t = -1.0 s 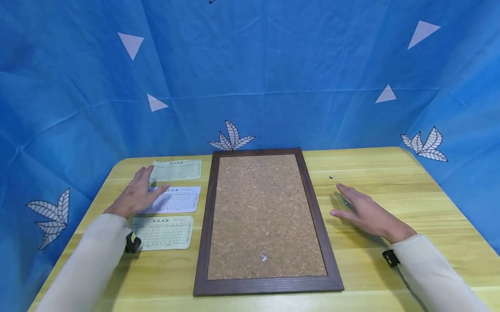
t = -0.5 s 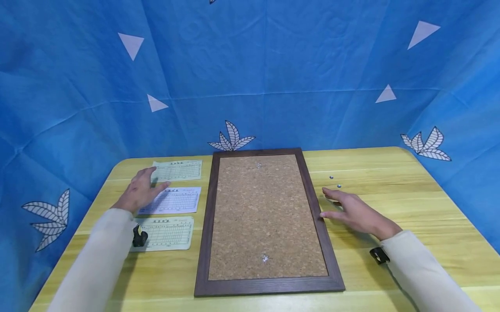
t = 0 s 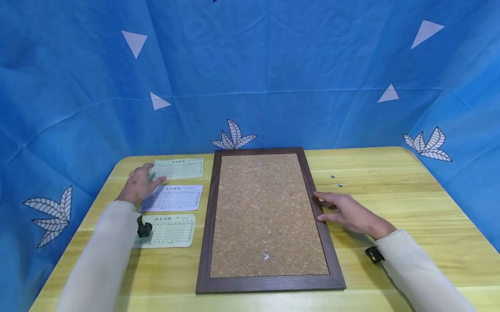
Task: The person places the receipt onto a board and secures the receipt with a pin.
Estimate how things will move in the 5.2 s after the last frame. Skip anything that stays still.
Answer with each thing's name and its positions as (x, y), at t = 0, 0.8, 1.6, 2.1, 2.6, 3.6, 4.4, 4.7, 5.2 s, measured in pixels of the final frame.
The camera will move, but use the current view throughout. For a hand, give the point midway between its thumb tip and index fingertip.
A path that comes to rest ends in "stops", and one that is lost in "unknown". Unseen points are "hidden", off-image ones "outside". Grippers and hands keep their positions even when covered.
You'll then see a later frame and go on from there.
pale green paper receipt: (178, 169) (178, 169) (180, 168) (178, 168) (177, 167) (173, 162) stops

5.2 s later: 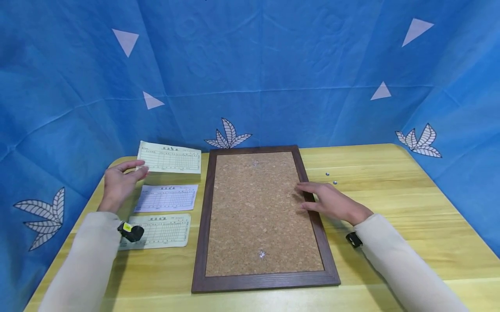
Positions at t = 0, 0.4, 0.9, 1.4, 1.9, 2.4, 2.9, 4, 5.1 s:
pale green paper receipt: (170, 159) (172, 159) (175, 157) (177, 156) (180, 156) (183, 154) (188, 153) (198, 150) (208, 152)
left hand: (149, 164) (151, 165) (154, 164) (156, 162) (159, 162) (163, 160) (167, 160) (178, 158) (187, 160)
right hand: (299, 194) (292, 188) (289, 178) (283, 173) (279, 170) (275, 169) (271, 168) (257, 163) (247, 163)

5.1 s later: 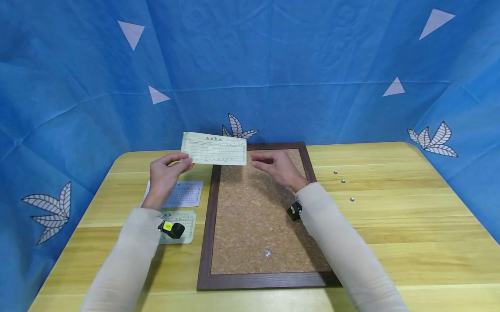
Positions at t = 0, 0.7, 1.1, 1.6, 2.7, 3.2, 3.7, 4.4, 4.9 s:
pale green paper receipt: (214, 149) (220, 150) (224, 151) (229, 151) (242, 148) (249, 146) (255, 147) (259, 150) (259, 153)
left hand: (193, 156) (199, 158) (204, 158) (209, 158) (222, 155) (229, 153) (235, 153) (237, 155) (238, 157)
right hand: (254, 160) (251, 157) (255, 157) (259, 153) (271, 149) (277, 148) (283, 149) (287, 152) (287, 154)

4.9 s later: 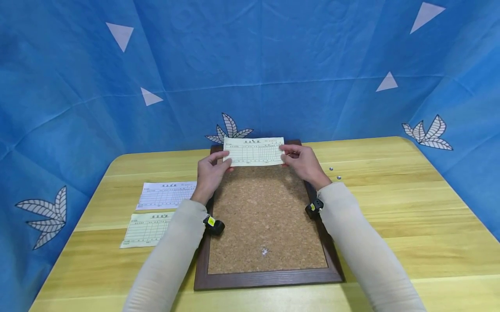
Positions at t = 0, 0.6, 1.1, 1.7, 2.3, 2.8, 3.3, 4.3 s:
pale green paper receipt: (254, 152) (253, 155) (254, 157) (254, 161) (256, 164) (256, 166) (256, 167) (258, 169)
left hand: (233, 156) (233, 160) (234, 162) (235, 165) (236, 168) (236, 170) (236, 172) (238, 174)
right hand: (282, 152) (281, 155) (281, 158) (281, 160) (282, 163) (282, 164) (282, 165) (283, 168)

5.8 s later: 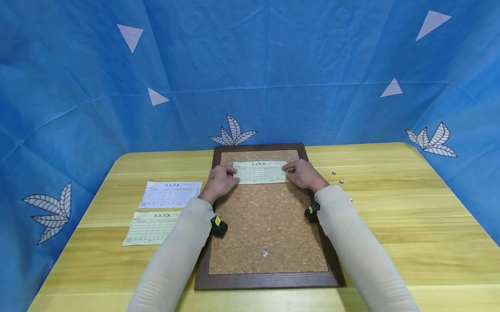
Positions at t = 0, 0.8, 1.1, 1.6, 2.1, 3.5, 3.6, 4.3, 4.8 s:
right hand: (286, 171) (286, 172) (286, 172) (288, 173) (294, 172) (317, 168) (320, 168) (328, 167) (333, 166)

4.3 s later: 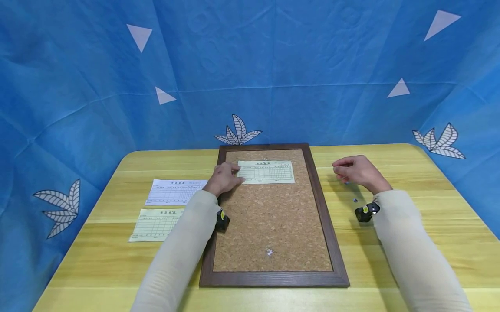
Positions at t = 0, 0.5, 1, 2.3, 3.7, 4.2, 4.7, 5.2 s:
silver thumbtack: (339, 172) (339, 172) (339, 172) (338, 173) (334, 169) (330, 167) (326, 165) (320, 163)
right hand: (333, 167) (338, 166) (340, 168) (338, 173) (334, 167) (330, 165) (326, 163) (321, 163)

